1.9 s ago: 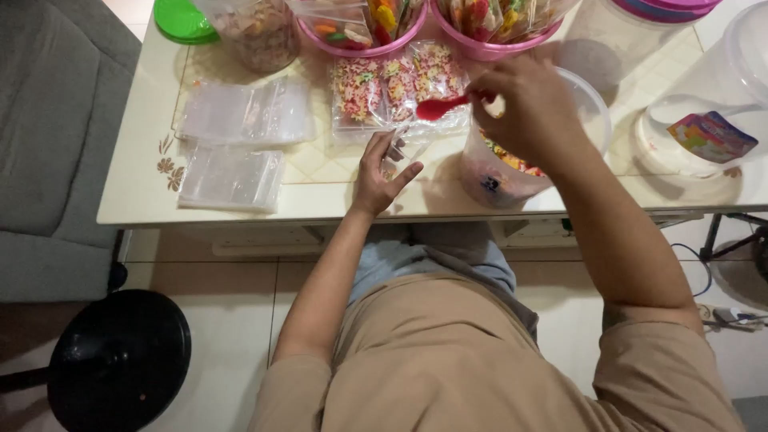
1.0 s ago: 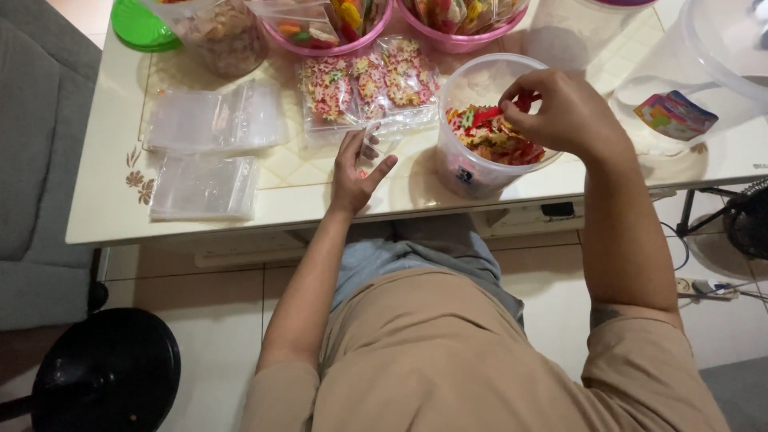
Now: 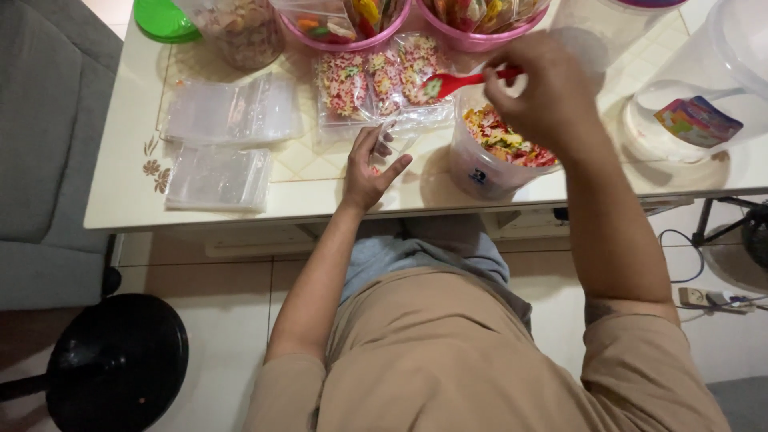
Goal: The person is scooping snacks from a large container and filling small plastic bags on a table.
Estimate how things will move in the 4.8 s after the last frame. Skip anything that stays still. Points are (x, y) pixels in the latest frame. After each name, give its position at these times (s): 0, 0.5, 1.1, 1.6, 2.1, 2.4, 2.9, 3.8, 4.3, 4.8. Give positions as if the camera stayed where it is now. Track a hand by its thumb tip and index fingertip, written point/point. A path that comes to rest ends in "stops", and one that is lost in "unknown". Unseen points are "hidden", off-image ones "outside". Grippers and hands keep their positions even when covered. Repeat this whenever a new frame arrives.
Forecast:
red plastic spoon: (470, 79) (548, 55) (506, 110) (506, 103) (447, 96) (514, 56) (526, 100) (515, 92) (465, 83) (555, 60)
right hand: (489, 77)/(483, 76) (561, 56)/(572, 54) (516, 105)/(518, 108) (524, 94)/(524, 98) (463, 91)/(469, 98) (523, 50)/(532, 49) (537, 94)/(540, 94) (531, 82)/(535, 92) (481, 73)/(487, 80) (573, 50)/(575, 60)

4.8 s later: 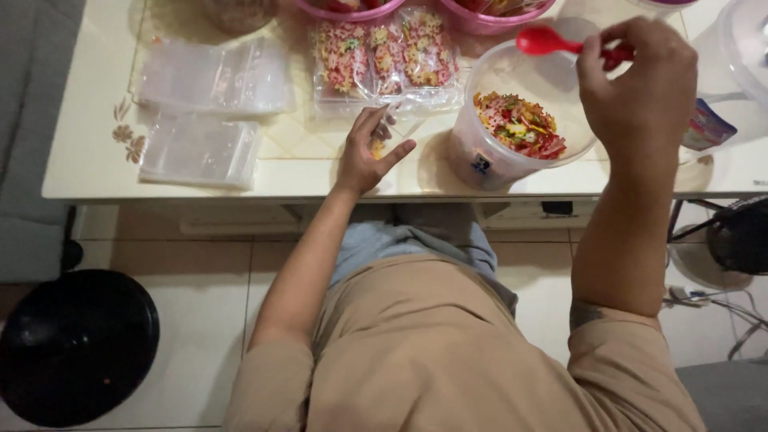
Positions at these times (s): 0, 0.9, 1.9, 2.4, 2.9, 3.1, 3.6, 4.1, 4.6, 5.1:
red plastic spoon: (574, 47) (520, 95) (515, 41) (511, 113) (525, 95) (542, 70) (483, 58) (509, 111) (521, 91) (511, 51)
right hand: (594, 38)/(594, 48) (533, 89)/(536, 92) (528, 33)/(538, 42) (514, 111)/(521, 108) (539, 89)/(542, 98) (554, 63)/(565, 75) (495, 49)/(499, 56) (514, 107)/(522, 107) (533, 84)/(537, 91) (524, 40)/(531, 44)

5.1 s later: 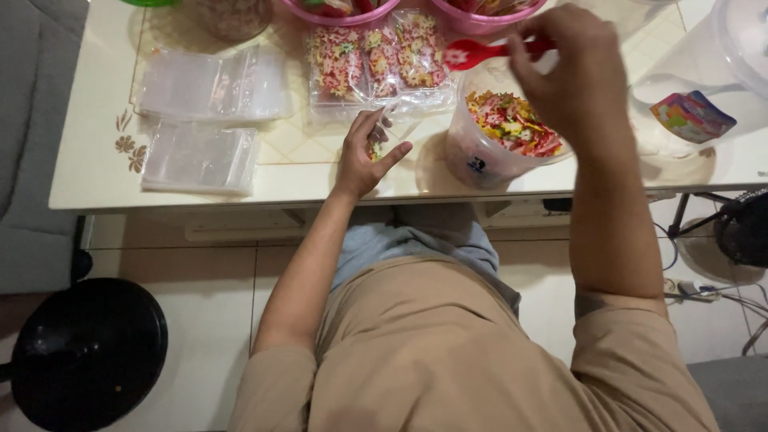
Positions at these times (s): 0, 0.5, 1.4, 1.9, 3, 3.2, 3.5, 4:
red plastic spoon: (499, 50) (550, 47) (516, 92) (530, 61) (502, 106) (509, 98) (518, 89) (511, 120)
right hand: (511, 40)/(518, 43) (563, 34)/(572, 50) (530, 84)/(533, 90) (545, 51)/(554, 66) (504, 104)/(506, 103) (524, 92)/(522, 98) (535, 83)/(532, 90) (504, 125)/(506, 122)

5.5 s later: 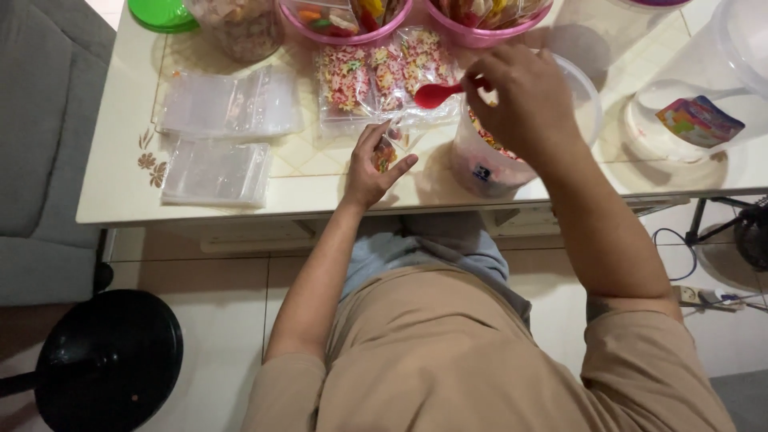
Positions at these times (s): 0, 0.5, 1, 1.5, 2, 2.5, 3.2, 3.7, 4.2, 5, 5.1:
red plastic spoon: (455, 89) (509, 131) (516, 109) (526, 96) (528, 92) (455, 95) (503, 124) (518, 97) (521, 76) (524, 127) (582, 110)
small clear plastic bag: (391, 144) (390, 144) (391, 144) (391, 144) (390, 145) (392, 144) (389, 144) (389, 143) (390, 144) (370, 155) (370, 161)
left hand: (414, 156)/(399, 125) (413, 156)/(397, 127) (414, 156)/(399, 124) (414, 156)/(399, 124) (414, 156)/(398, 124) (414, 156)/(399, 126) (415, 159)/(397, 123) (412, 155)/(396, 125) (413, 155)/(399, 124) (345, 137)/(388, 106) (334, 137)/(389, 107)
right hand: (468, 80)/(475, 85) (520, 128)/(524, 126) (525, 107)/(525, 110) (539, 95)/(545, 98) (543, 91)/(546, 94) (472, 92)/(476, 91) (505, 128)/(509, 118) (531, 95)/(533, 99) (530, 78)/(532, 74) (520, 103)/(526, 98) (478, 130)/(485, 118)

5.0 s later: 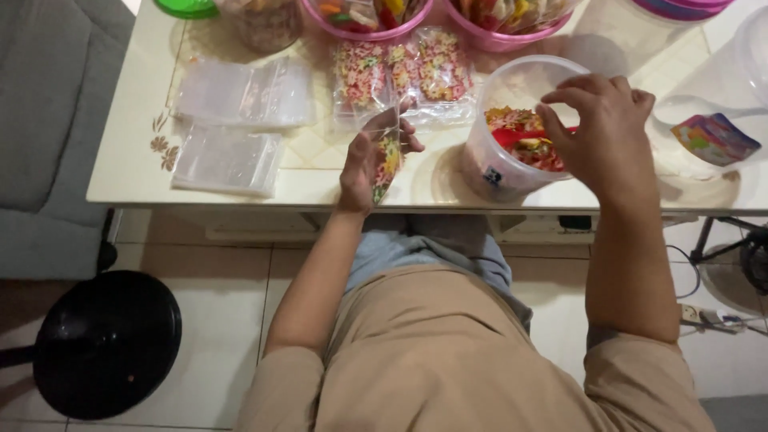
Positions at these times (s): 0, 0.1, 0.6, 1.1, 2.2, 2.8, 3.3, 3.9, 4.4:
red plastic spoon: (542, 134) (605, 116) stops
small clear plastic bag: (385, 154) (386, 160) (359, 183) (367, 228) (398, 208) (398, 205) (400, 206) (404, 208) (406, 209)
large clear snack container: (528, 131) (528, 131) (572, 120) (580, 119) stops
left hand: (362, 134)/(406, 105) (351, 134)/(407, 107) (290, 142)/(370, 112) (310, 186)/(387, 169) (410, 226)/(412, 223) (401, 229)/(400, 221) (396, 224)/(403, 210) (401, 231)/(397, 221) (401, 227)/(396, 222)
right hand: (539, 111)/(545, 105) (496, 134)/(503, 124) (532, 134)/(545, 107) (378, 267)/(380, 254) (391, 239)/(392, 230) (398, 229)/(400, 228) (409, 221)/(411, 213) (402, 226)/(407, 227) (400, 226)/(410, 239)

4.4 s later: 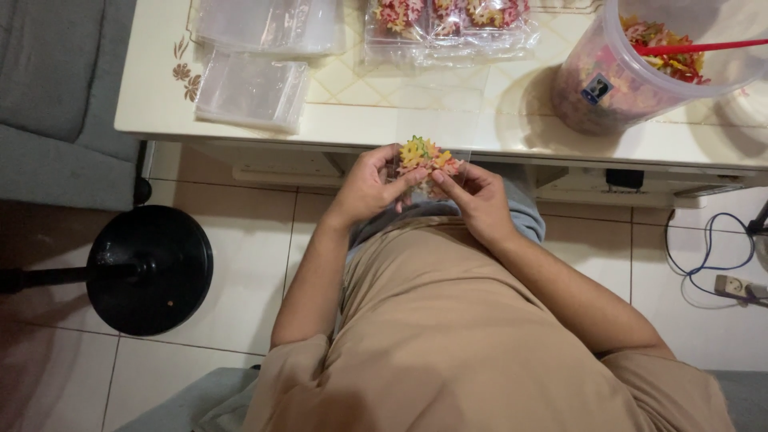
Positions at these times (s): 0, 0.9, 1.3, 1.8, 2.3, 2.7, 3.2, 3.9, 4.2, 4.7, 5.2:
small clear plastic bag: (432, 154) (430, 137) (428, 77) (440, 52) (451, 37) (449, 42) (444, 32) (440, 42) (439, 41) (436, 48) (436, 40)
left hand: (425, 173)/(421, 168) (429, 152)/(424, 158) (434, 99)/(430, 91) (435, 61)/(433, 64) (445, 52)/(436, 44) (449, 57)/(438, 54) (445, 40)/(435, 37) (447, 56)/(438, 54) (443, 43)/(437, 44) (440, 37)/(431, 42) (441, 38)/(434, 36)
right hand: (424, 172)/(435, 188) (427, 156)/(434, 165) (435, 80)/(433, 91) (446, 62)/(444, 64) (443, 43)/(453, 39) (443, 47)/(449, 45) (439, 55)/(444, 53) (440, 63)/(448, 60) (435, 62)/(440, 58) (438, 59)/(445, 69) (432, 60)/(441, 66)

